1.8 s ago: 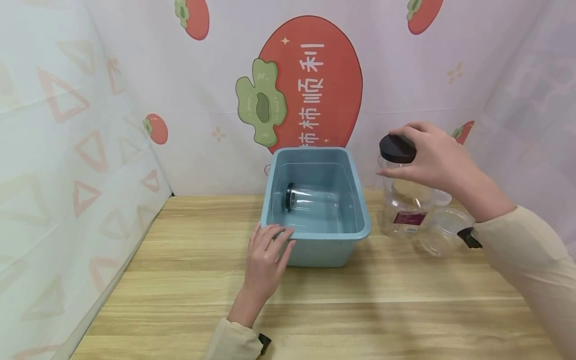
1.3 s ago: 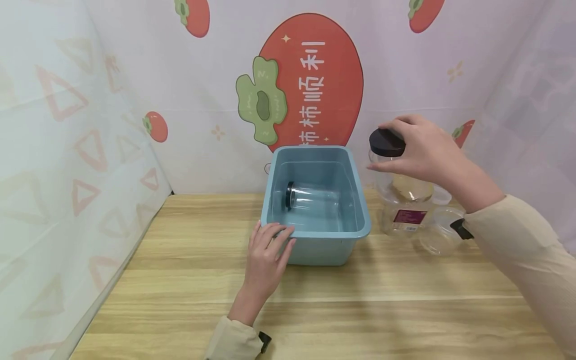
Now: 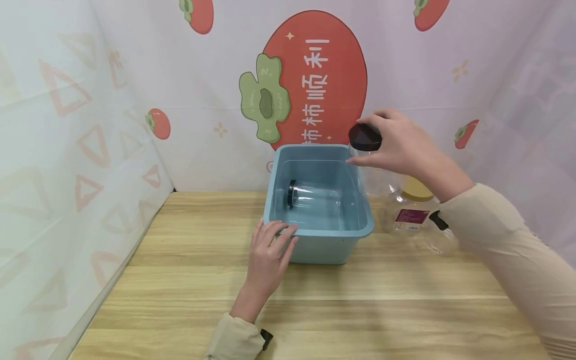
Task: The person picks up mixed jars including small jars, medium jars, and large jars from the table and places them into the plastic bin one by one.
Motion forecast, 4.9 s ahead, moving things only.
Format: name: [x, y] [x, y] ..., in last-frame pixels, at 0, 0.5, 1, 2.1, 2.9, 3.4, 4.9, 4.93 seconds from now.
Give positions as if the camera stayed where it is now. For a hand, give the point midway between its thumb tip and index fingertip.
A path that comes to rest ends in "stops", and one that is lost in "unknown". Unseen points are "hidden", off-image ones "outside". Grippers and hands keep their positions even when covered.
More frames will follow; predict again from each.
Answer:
clear jar with black lid and white label: [373, 167] [363, 167] [354, 167] [338, 170] [331, 174] [328, 180] [320, 211] [320, 211]
right hand: [353, 144] [343, 144] [334, 145] [319, 147] [311, 150] [309, 157] [323, 155] [324, 155]

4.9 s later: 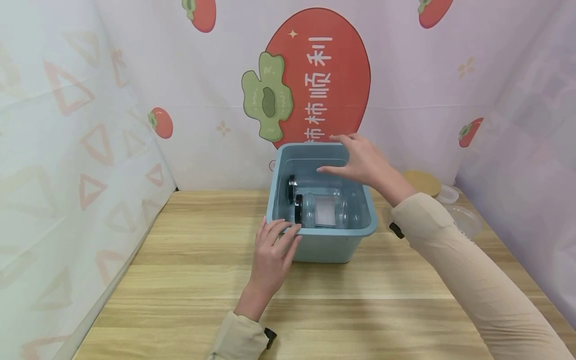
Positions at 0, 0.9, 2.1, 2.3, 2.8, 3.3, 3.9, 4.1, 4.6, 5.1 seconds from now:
right hand: [327, 154] [336, 161] [357, 171] [362, 173] [377, 179] [390, 187] [407, 193] [412, 195] [421, 202] [434, 204]

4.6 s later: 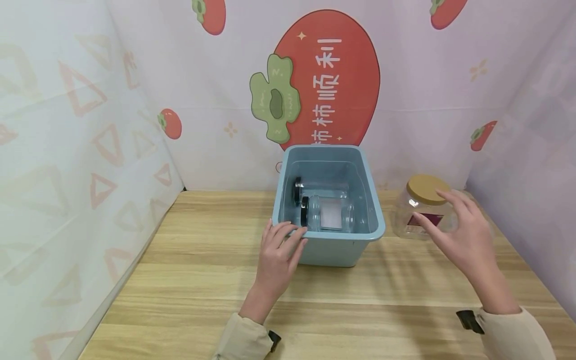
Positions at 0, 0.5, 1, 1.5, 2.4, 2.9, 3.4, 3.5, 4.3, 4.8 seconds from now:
small clear jar with clear lid: [469, 231] [469, 231] [469, 231] [469, 231] [469, 231] [464, 238] [465, 237] [465, 238] [468, 242] [470, 245]
right hand: [430, 207] [444, 209] [454, 213] [460, 218] [465, 221] [464, 222] stops

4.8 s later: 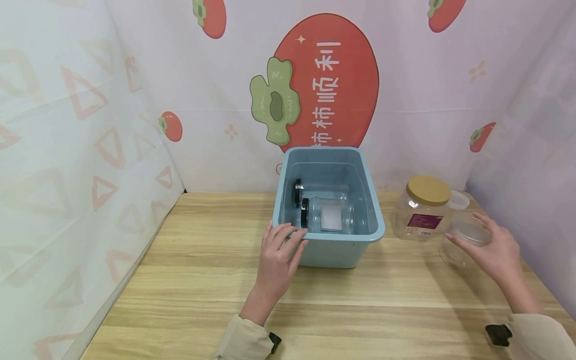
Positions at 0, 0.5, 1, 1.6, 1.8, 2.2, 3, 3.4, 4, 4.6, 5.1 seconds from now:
small clear jar with clear lid: [465, 242] [466, 242] [467, 242] [469, 238] [469, 236] [471, 233] [472, 228] [472, 221] [470, 213] [460, 202] [447, 194]
right hand: [468, 225] [467, 224] [466, 224] [468, 221] [469, 219] [469, 217] [469, 210] [469, 205] [464, 197] [455, 185] [439, 178]

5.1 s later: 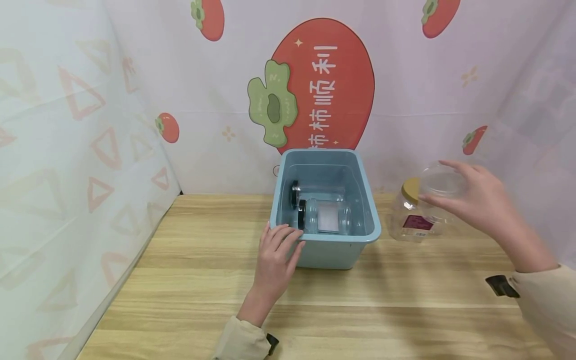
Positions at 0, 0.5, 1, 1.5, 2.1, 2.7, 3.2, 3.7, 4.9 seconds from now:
small clear jar with clear lid: [441, 195] [427, 189] [421, 186] [413, 183] [402, 181] [395, 179] [386, 177] [377, 178] [355, 182]
right hand: [434, 179] [421, 175] [412, 172] [403, 169] [393, 168] [384, 165] [374, 165] [364, 167] [343, 172]

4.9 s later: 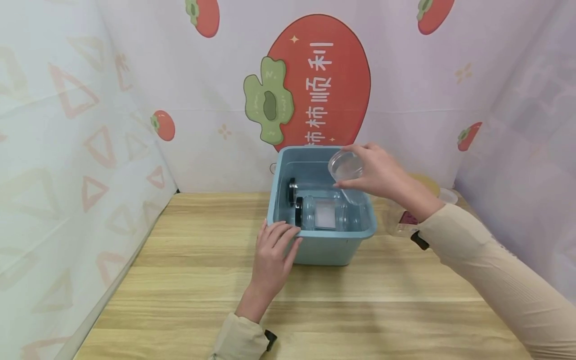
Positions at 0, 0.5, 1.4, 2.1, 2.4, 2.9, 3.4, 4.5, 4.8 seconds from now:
small clear jar with clear lid: [351, 178] [344, 182] [338, 187] [328, 223] stops
right hand: [340, 169] [333, 174] [325, 181] [331, 171] [337, 168] [347, 164] [357, 163] [382, 167] [389, 168]

